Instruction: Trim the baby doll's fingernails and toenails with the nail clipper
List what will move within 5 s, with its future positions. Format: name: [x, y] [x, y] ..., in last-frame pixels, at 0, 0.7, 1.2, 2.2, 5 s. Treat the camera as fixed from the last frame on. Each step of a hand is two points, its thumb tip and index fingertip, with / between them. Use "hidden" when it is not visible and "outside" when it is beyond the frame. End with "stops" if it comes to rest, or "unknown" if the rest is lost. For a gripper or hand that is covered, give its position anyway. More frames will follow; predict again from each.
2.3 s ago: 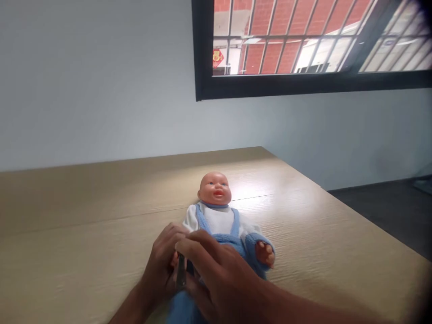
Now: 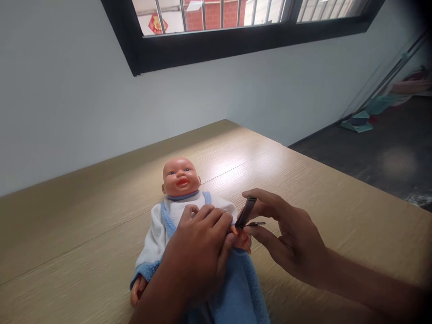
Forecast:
metal nail clipper: [246, 216] [258, 255] [254, 264] [266, 250] hidden
left hand: [234, 229]/[236, 234] [240, 234]/[232, 241] [240, 233]/[232, 240] [239, 236]/[233, 240] [234, 222]/[233, 223]
right hand: [248, 222]/[243, 196] [250, 252]/[250, 236] [249, 248]/[258, 269] [261, 251]/[258, 231] unknown

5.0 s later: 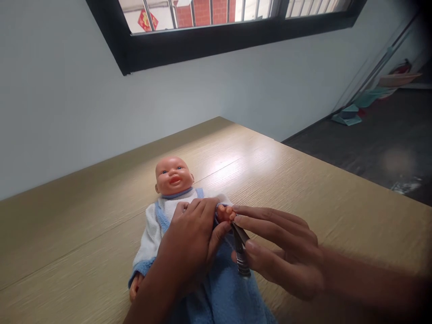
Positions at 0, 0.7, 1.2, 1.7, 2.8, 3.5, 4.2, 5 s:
metal nail clipper: hidden [236, 249] [246, 253] [246, 254] outside hidden hidden hidden
baby doll in blue overalls: [196, 255] [196, 255] [196, 254] [197, 253] outside outside outside outside
left hand: [228, 216]/[227, 217] [226, 218]/[227, 219] [230, 224]/[230, 206] [230, 221]/[229, 206] outside outside unknown

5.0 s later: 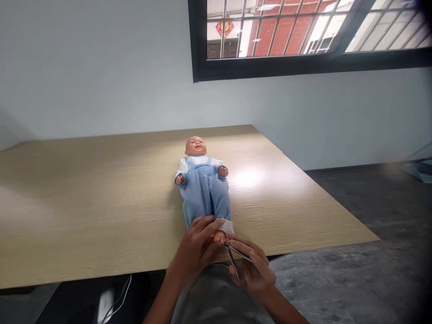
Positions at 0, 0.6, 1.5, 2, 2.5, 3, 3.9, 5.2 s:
metal nail clipper: [233, 256] [225, 257] [227, 249] [226, 249] [217, 256] [220, 248] hidden [213, 256]
right hand: [230, 263]/[242, 246] [225, 264]/[231, 249] [224, 256]/[224, 237] [226, 254]/[225, 239] [219, 252]/[209, 239] [219, 250]/[216, 238] [206, 243]/[194, 230] [218, 264]/[208, 269]

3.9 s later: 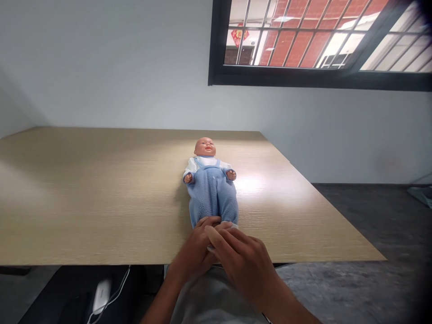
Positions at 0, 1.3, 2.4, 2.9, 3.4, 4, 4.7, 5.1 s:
metal nail clipper: hidden [222, 256] [224, 220] [220, 219] [216, 218] [214, 215] [213, 215] [223, 228]
left hand: [227, 248]/[233, 226] [221, 236]/[231, 222] [222, 239]/[226, 218] [224, 240]/[229, 219] [222, 235]/[226, 224] [218, 236]/[223, 239] [216, 246]/[221, 229] [215, 239]/[218, 230]
right hand: [217, 242]/[205, 228] [226, 265]/[216, 268] [223, 228]/[222, 208] unknown

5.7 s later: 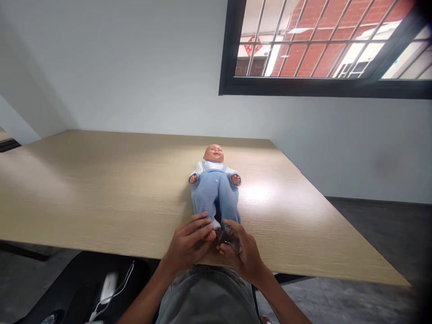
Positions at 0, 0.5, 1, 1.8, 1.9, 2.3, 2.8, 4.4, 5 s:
metal nail clipper: [223, 236] [231, 235] [228, 247] [221, 250] [220, 251] [221, 255] [219, 253] [230, 220] [227, 238]
left hand: [213, 237]/[218, 228] [218, 237]/[220, 230] [218, 238]/[220, 229] [216, 237]/[219, 228] [215, 236]/[218, 228] [216, 236]/[217, 229] [216, 235]/[216, 229] [218, 234]/[217, 218] [215, 231]/[214, 227]
right hand: [223, 240]/[223, 221] [234, 241]/[236, 221] [230, 250]/[227, 235] [222, 254]/[217, 263] [220, 255]/[214, 263] [225, 254]/[215, 254] [223, 255]/[213, 239] [219, 222]/[224, 208] [230, 240]/[224, 230]

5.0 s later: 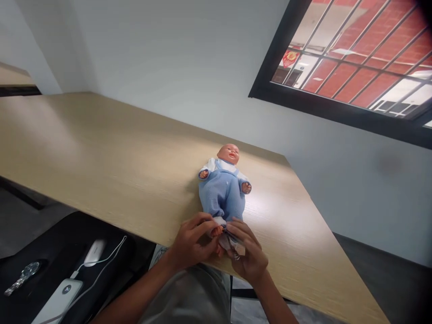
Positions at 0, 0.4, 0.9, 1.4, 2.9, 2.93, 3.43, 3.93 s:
metal nail clipper: [231, 243] [223, 248] [221, 247] [217, 249] [215, 247] stops
right hand: [233, 245]/[231, 234] [228, 253]/[222, 252] [226, 252]/[219, 260] [216, 251]/[210, 262] [213, 252]/[210, 258] stops

